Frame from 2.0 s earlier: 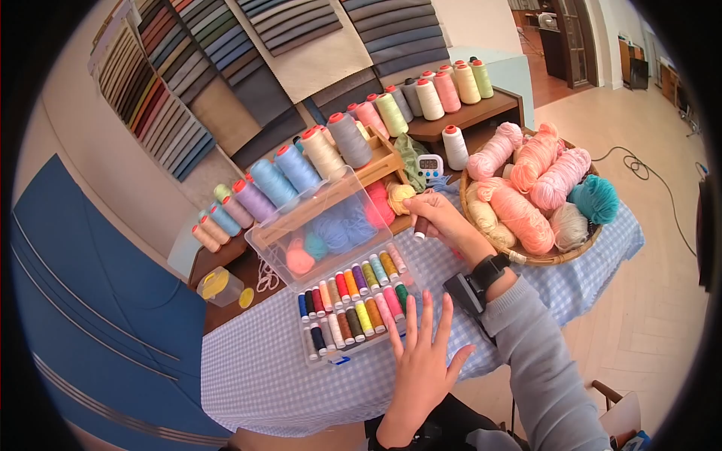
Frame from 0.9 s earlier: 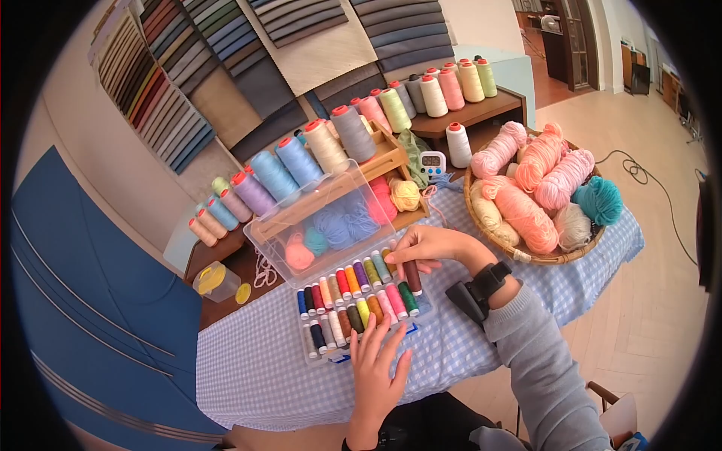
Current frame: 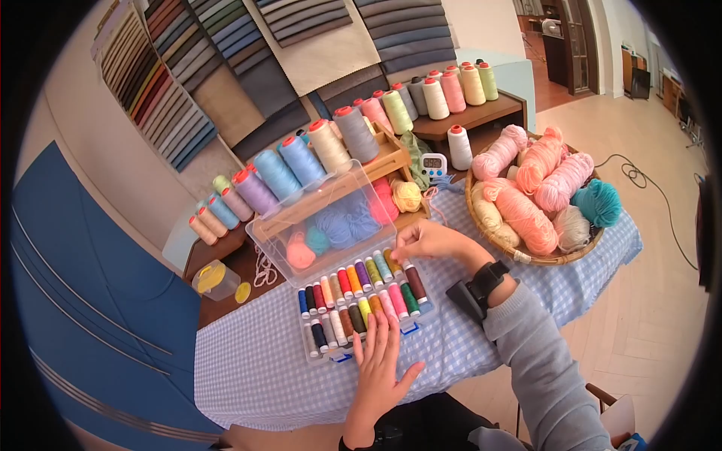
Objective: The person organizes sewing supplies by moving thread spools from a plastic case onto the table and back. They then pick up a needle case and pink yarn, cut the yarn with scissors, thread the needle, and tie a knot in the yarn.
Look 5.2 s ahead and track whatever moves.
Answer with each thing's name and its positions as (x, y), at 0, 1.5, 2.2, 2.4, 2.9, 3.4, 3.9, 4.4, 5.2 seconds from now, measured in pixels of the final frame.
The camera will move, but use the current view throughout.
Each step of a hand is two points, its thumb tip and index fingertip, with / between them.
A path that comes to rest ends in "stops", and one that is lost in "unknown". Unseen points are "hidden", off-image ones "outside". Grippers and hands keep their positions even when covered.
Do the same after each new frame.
gray thread spool: (328, 330) (328, 330) (328, 330) (328, 330) hidden hidden hidden (382, 296) (281, 324)
navy thread spool: (319, 336) (319, 336) (319, 336) (319, 336) (316, 327) (340, 310) (374, 282) (364, 279) (264, 312)
left hand: (425, 363)/(392, 319) (418, 362)/(401, 323) (335, 344)/(309, 317) (338, 352)/(315, 332) (354, 327)/(327, 315) (380, 316)/(350, 297) (412, 297)/(388, 273) (387, 303)/(381, 275) (289, 323)/(278, 306)
right hand: (394, 257)/(403, 259) (397, 267)/(415, 278) (416, 209)/(406, 220) (413, 214)/(403, 223) (416, 215)/(403, 224) (409, 219)/(402, 226) (402, 223)/(400, 226) stops

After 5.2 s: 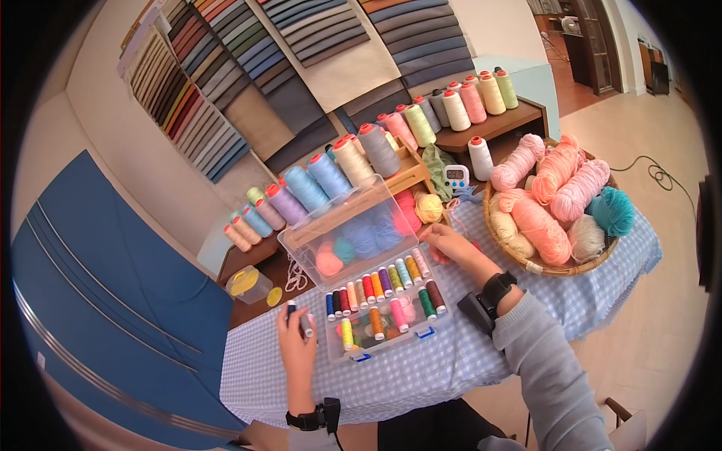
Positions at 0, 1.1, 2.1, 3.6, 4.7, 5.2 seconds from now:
green thread spool: (426, 303) hidden (386, 311) hidden hidden hidden
bright pink thread spool: (398, 315) (410, 300) hidden hidden hidden hidden
yellow thread spool: (347, 333) (378, 311) hidden (286, 347) stops
gray thread spool: (306, 325) (322, 337) (322, 337) hidden hidden hidden
left hand: (313, 324)/(304, 309) (438, 310)/(423, 285) (391, 309)/(392, 287) (318, 323)/(316, 310) (349, 325)/(347, 304) (349, 314)/(337, 285)
right hand: (423, 235)/(421, 240) (422, 242)/(423, 250) (422, 242)/(423, 250) (425, 242)/(423, 248) (415, 255)/(416, 256) (414, 256)/(416, 250)

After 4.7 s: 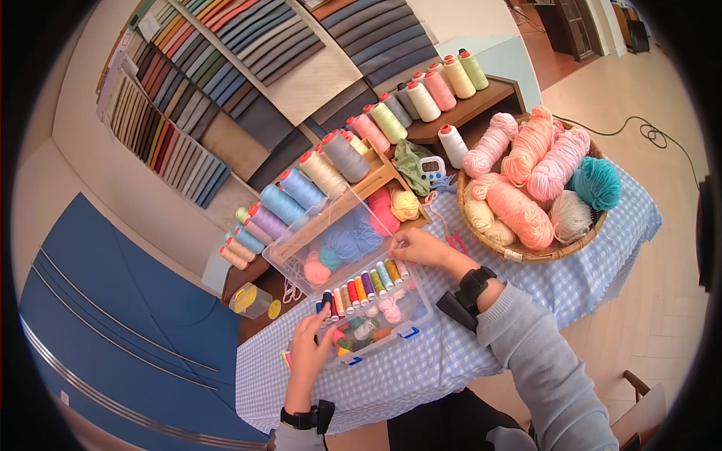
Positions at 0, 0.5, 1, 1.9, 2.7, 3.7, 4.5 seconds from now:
gold thread spool: (393, 271) (393, 271) (393, 271) (393, 271) (393, 271) (383, 278) (296, 311)
left hand: (336, 331)/(331, 312) (336, 320)/(322, 294) (341, 318)/(330, 295) (316, 321)/(310, 307) (349, 306)/(339, 289) (391, 288)/(376, 258) (308, 311)/(298, 309)
right hand: (392, 255)/(394, 256) (392, 257)/(394, 250) (390, 264)/(394, 258) (383, 258)/(395, 256) (387, 265)/(393, 258) (377, 266)/(381, 267) (389, 264)/(380, 257)

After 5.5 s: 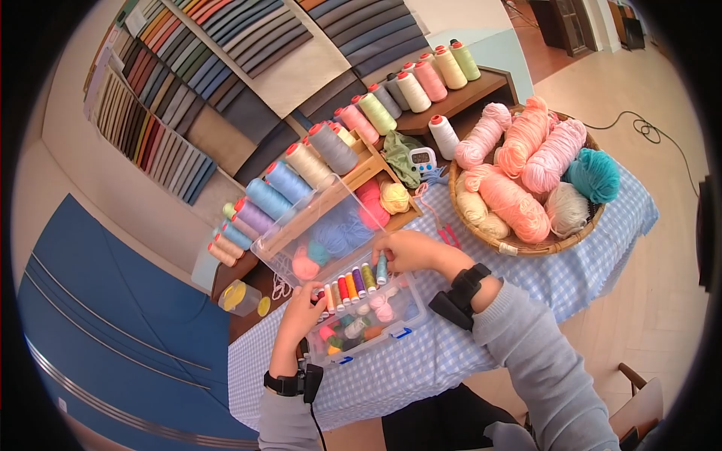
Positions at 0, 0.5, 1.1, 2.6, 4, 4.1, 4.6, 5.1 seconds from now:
purple thread spool: (359, 282) (359, 282) (359, 282) (359, 282) (344, 282) (323, 279) (267, 306) (293, 323)
orange thread spool: (351, 286) (351, 286) (351, 286) hidden (339, 291) (321, 289) (267, 316) (295, 330)
peach thread spool: (329, 298) (329, 298) (330, 301) hidden hidden hidden hidden (282, 344)
left hand: (326, 300)/(320, 286) (329, 299)/(321, 287) (332, 300)/(322, 290) (352, 282)/(343, 277) (356, 281)/(337, 276) (340, 276)/(322, 276) (267, 299)/(258, 300) (283, 317)/(283, 318)

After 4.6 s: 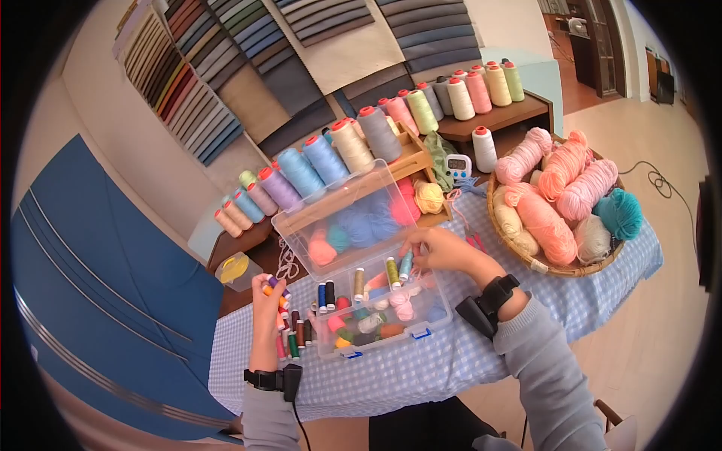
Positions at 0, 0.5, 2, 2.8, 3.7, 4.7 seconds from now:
light blue thread spool: (406, 265) (415, 263) (304, 336) stops
olive green thread spool: (393, 272) (393, 272) hidden hidden (280, 330) (284, 336)
purple thread spool: (276, 285) (298, 307) hidden hidden hidden hidden
orange thread spool: (274, 295) (298, 314) (308, 312) (308, 312) hidden hidden
left hand: (278, 278)/(268, 277) (289, 299)/(287, 301) (291, 295)/(304, 292) (291, 292)/(303, 289) (288, 291)/(302, 289) (294, 299)/(307, 300)
right hand: (418, 266)/(405, 255) (414, 265)/(401, 256) (346, 284)/(332, 271) (340, 283)/(334, 268) (276, 311)/(271, 301) (296, 303)/(297, 301)

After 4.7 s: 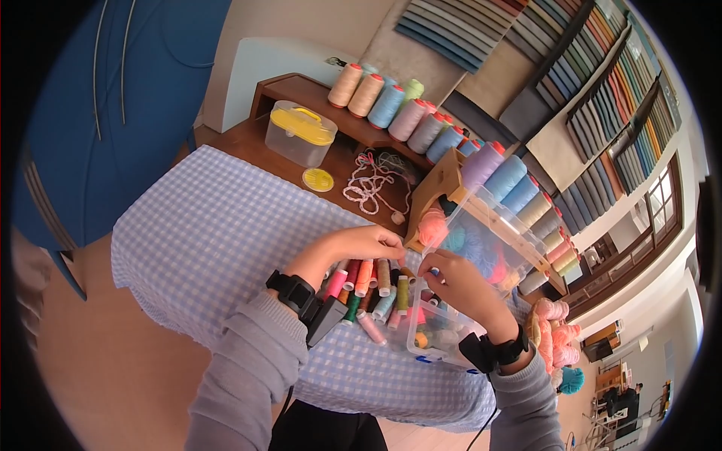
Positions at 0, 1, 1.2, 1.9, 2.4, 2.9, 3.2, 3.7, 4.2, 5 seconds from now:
dark olive thread spool: hidden hidden hidden hidden hidden hidden hidden hidden (376, 309) (456, 278)
royal blue thread spool: hidden (391, 258) (390, 253) (389, 261) (383, 246) (381, 245) (415, 254) (392, 256) (386, 250) (386, 250)
dark navy thread spool: hidden (400, 278) (398, 277) (440, 261) (431, 284) stops
left hand: (402, 257)/(403, 265) (398, 243)/(398, 255) (398, 233)/(392, 254) (395, 259)/(396, 253) (391, 259)/(392, 254) (396, 259)/(394, 252) (416, 252)/(424, 239) (397, 248)/(401, 240) (382, 247)/(382, 239) (380, 246)/(381, 238)
right hand: (429, 274)/(426, 272) (407, 291)/(398, 271) (412, 295)/(397, 272) (436, 274)/(447, 244) (450, 300)/(449, 278) (445, 293)/(444, 267) (432, 280)/(438, 248) (407, 295)/(409, 270) (374, 318)/(376, 288) (454, 304)/(459, 246)

